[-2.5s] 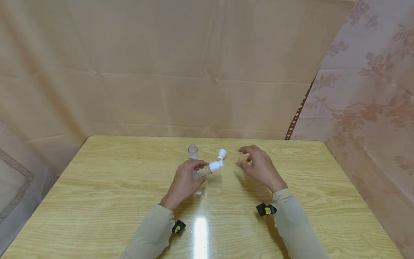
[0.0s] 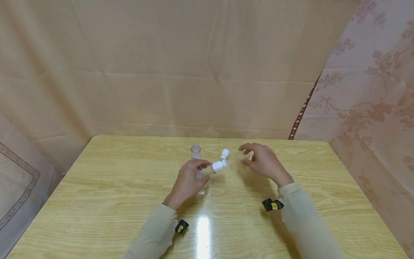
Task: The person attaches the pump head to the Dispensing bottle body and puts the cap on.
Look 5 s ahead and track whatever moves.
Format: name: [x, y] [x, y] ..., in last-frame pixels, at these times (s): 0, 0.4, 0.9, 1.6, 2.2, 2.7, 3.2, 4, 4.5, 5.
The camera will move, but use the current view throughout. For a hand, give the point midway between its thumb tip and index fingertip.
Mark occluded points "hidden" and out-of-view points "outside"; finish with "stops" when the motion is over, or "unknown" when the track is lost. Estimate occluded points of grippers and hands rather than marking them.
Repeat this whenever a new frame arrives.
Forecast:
clear plastic cap: [246, 155] [243, 157] [242, 158] [234, 159] [230, 161] [229, 163] [224, 166] stops
right hand: [240, 155] [238, 157] [239, 158] [235, 158] [230, 162] [228, 163] [225, 166] stops

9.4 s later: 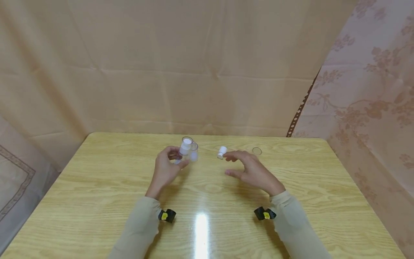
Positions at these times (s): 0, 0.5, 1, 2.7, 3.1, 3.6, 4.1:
clear bottle with white pump fitted: [182, 153] [173, 147] [173, 141] stops
clear plastic cap: [186, 144] [171, 137] stops
left hand: [186, 156] [176, 147] [175, 142] [177, 145] [176, 144] [172, 151] [190, 157]

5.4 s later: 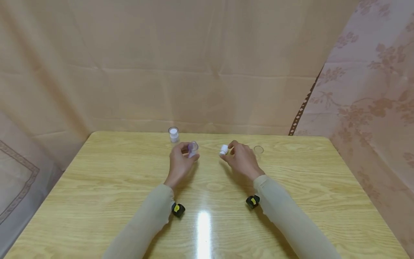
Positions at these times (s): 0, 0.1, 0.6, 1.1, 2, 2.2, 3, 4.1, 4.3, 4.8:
clear dispensing bottle body: [193, 150] [194, 151] [196, 159] [198, 162] [198, 159] [199, 159] [202, 160] [205, 162] stops
left hand: [196, 151] [197, 152] [201, 159] [203, 163] [203, 159] [204, 159] [203, 160] [208, 162] stops

